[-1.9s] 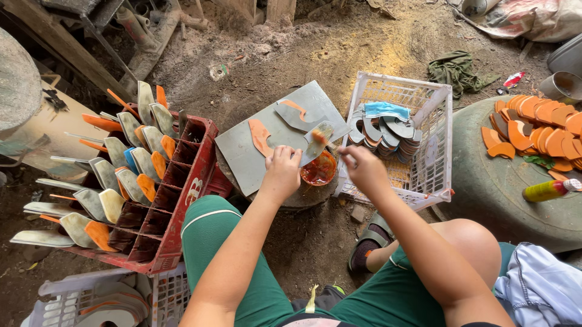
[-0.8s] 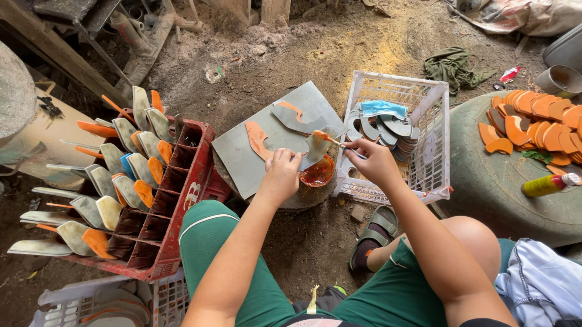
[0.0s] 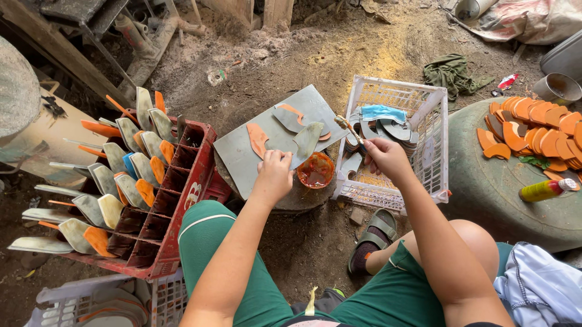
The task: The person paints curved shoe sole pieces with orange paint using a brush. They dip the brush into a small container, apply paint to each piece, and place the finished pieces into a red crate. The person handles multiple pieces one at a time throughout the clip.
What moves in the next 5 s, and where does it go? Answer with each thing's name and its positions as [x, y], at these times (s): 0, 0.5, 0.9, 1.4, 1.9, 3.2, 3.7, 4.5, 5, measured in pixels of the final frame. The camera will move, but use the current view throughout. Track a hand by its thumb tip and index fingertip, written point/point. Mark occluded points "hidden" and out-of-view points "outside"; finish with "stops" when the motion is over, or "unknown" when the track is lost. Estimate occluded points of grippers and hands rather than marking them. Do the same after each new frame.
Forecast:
small paint brush: [354, 134] [337, 142] [334, 148] [326, 146] [323, 152] [347, 134] [312, 158] [323, 152] [335, 137]
thin stack of curved grey sole pieces: [306, 144] [308, 144] [294, 141] [301, 154] [299, 153] [299, 151] [298, 151] [293, 149] [299, 151]
left hand: [292, 174]/[291, 156] [295, 173]/[293, 153] [293, 164]/[286, 152] [284, 159]/[304, 161] [282, 158]/[302, 162] [280, 158]/[299, 162] [280, 155]/[298, 162] [275, 155]/[294, 160] [282, 157]/[300, 165]
right hand: [365, 145]/[361, 147] [345, 156]/[343, 147] [345, 158]/[338, 155] [335, 157]/[333, 151] [331, 159]/[330, 152] [352, 145]/[354, 139] [326, 164]/[325, 160] [335, 160]/[332, 153] [338, 149]/[337, 143]

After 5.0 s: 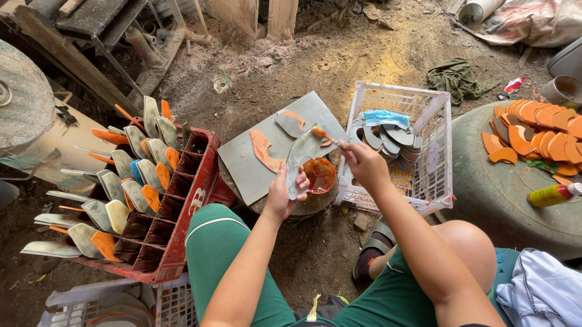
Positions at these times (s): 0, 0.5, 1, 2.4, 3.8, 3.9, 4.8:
small paint brush: [335, 142] [348, 135] [331, 155] [323, 161] [344, 153] [342, 162] [366, 131]
thin stack of curved grey sole pieces: [299, 156] [299, 153] [298, 146] [311, 163] [300, 145] [302, 146] [329, 161]
left hand: [283, 162]/[301, 170] [284, 165]/[303, 166] [304, 168]/[311, 161] [296, 193]/[293, 173] [299, 164]/[299, 160] [301, 163]/[308, 158] [308, 177]/[316, 142]
right hand: [338, 154]/[337, 148] [352, 144]/[354, 140] [327, 168]/[320, 175] [335, 170]/[330, 163] [330, 167]/[325, 174] [325, 169]/[320, 180] [349, 153]/[353, 155]

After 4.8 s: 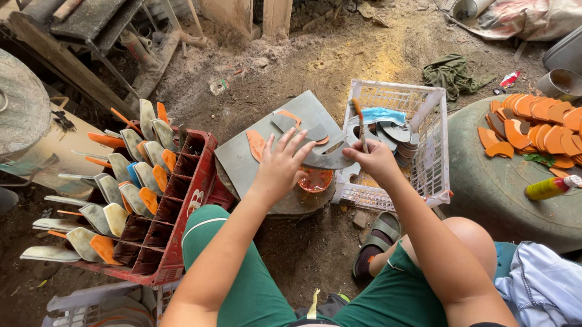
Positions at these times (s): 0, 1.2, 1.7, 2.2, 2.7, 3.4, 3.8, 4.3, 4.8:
small paint brush: [362, 129] [339, 135] [327, 175] [327, 167] [321, 164] [329, 152] [334, 163] [328, 166] [327, 156]
thin stack of curved grey sole pieces: [326, 160] [320, 166] [298, 153] [303, 155] [306, 149] [310, 162] [298, 162] stops
left hand: [305, 176]/[313, 141] [292, 188]/[299, 167] [280, 180]/[278, 164] [287, 182]/[285, 162] [288, 183]/[287, 163] [283, 186]/[289, 167] [276, 190]/[280, 171] [278, 189]/[281, 170] [279, 187]/[282, 166]
right hand: [346, 151]/[350, 153] [335, 153]/[332, 154] [338, 183]/[337, 176] [335, 178]/[334, 168] [332, 175]/[331, 172] [336, 167]/[337, 164] [343, 172]/[343, 167] [339, 177]/[339, 172] [335, 170]/[336, 165]

